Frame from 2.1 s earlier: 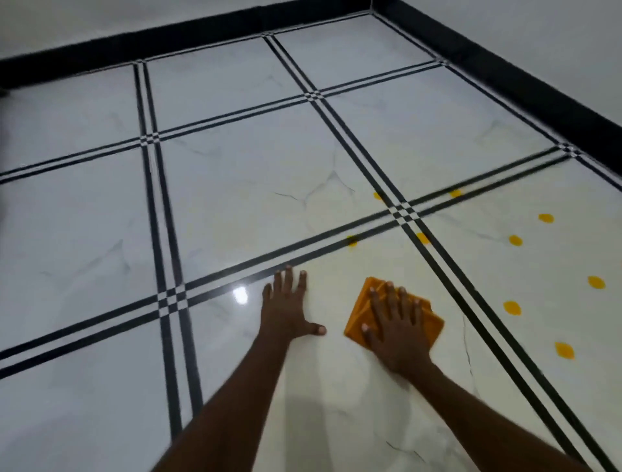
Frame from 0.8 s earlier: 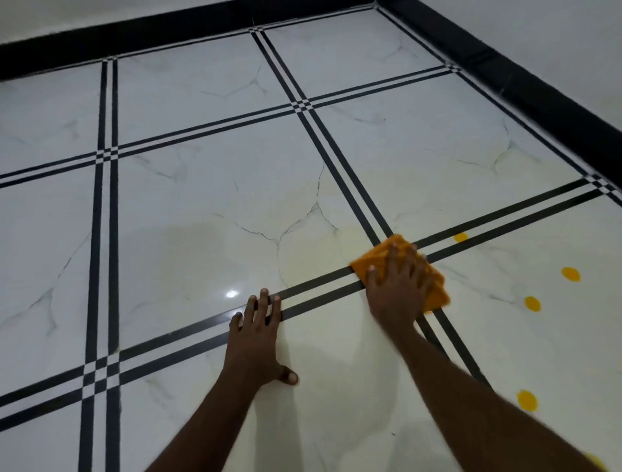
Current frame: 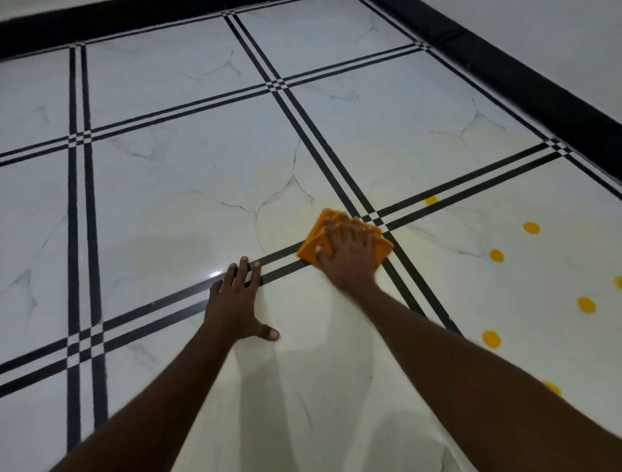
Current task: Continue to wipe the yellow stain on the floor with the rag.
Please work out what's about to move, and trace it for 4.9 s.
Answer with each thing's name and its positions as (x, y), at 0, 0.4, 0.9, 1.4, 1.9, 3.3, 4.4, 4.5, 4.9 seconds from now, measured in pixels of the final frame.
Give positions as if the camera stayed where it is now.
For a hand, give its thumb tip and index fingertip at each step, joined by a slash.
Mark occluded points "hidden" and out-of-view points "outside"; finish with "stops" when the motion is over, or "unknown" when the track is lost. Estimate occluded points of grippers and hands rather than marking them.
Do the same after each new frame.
orange rag: (345, 243) (337, 308) (372, 314) (395, 328) (435, 281) (429, 273) (455, 285) (466, 290) (486, 300)
left hand: (280, 333)/(254, 259) (281, 338)/(255, 275) (272, 359)/(254, 285) (272, 353)/(256, 282) (349, 357)/(338, 271) (396, 270)/(392, 259) (393, 266)/(384, 253) (398, 266)/(385, 252) (423, 282)/(410, 253)
right hand: (321, 247)/(335, 220) (309, 315)/(321, 279) (344, 321)/(359, 284) (367, 335)/(375, 294) (403, 292)/(415, 258) (455, 264)/(456, 257) (451, 282)/(450, 258) (464, 289)/(465, 259) (465, 296)/(479, 266)

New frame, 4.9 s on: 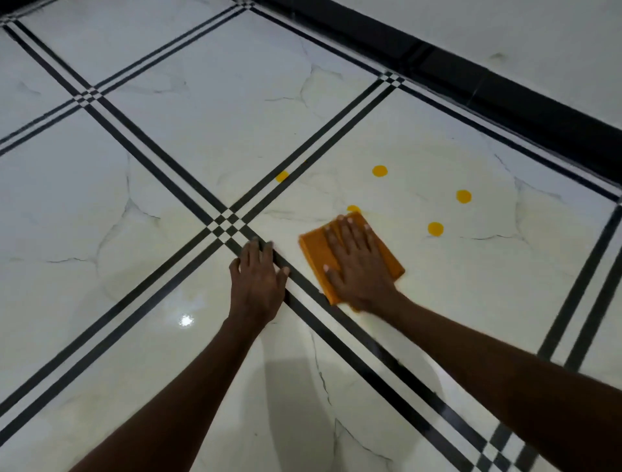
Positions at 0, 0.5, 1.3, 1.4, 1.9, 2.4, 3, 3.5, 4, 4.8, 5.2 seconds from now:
orange rag: (350, 260) (395, 249) (400, 347) (369, 337) (374, 301) (460, 223) (407, 206) (343, 196) (338, 208) (307, 189) (404, 233)
left hand: (285, 266)/(267, 241) (295, 265)/(295, 232) (309, 272)/(301, 231) (307, 271)/(301, 231) (303, 272)/(298, 231) (331, 270)/(304, 214) (296, 270)/(258, 204) (271, 273)/(224, 218) (252, 289)/(201, 238) (295, 270)/(252, 218) (290, 271)/(254, 219)
right hand: (329, 264)/(337, 228) (374, 246)/(388, 218) (366, 351)/(379, 305) (338, 345)/(344, 298) (348, 311)/(347, 269) (433, 216)/(458, 197) (381, 201)/(397, 181) (315, 201)/(323, 174) (313, 215)/(319, 185) (281, 196)/(286, 166) (373, 225)/(397, 203)

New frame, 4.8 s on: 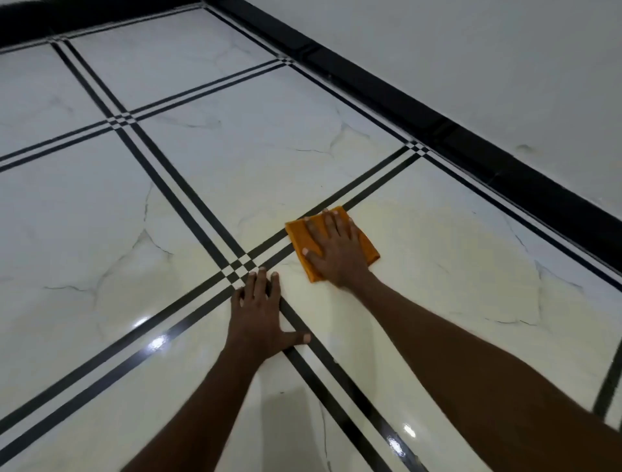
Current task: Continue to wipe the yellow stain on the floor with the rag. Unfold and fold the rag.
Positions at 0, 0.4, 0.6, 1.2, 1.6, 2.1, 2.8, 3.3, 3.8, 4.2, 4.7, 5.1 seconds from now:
orange rag: (330, 244) (428, 306) (347, 281) (320, 291) (319, 275) hidden hidden hidden hidden hidden hidden hidden
left hand: (312, 333)/(272, 268) (308, 335)/(274, 270) (307, 336)/(275, 270) (279, 331)/(260, 276) (275, 291)/(261, 276) unknown
right hand: (304, 248)/(312, 218) (398, 294)/(421, 272) (314, 285)/(331, 248) (322, 269)/(339, 250) (327, 252)/(332, 249) unknown

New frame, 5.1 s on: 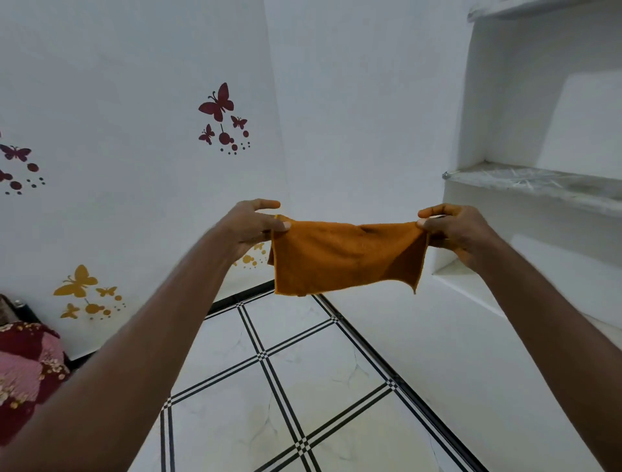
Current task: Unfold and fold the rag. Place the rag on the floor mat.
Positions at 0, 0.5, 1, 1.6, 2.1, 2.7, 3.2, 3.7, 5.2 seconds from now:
orange rag: (349, 255) (360, 249) (381, 250) (382, 231) (381, 261) (336, 310) outside hidden hidden
left hand: (290, 229)/(281, 209) (282, 214)/(283, 209) (300, 216)/(297, 219) (287, 179)/(288, 196) (397, 212)/(366, 231) (309, 254)/(314, 254) outside unknown
right hand: (419, 226)/(419, 220) (445, 210)/(443, 205) (472, 208)/(475, 208) (469, 176)/(468, 190) (406, 188)/(386, 217) (373, 288)/(358, 291) outside unknown

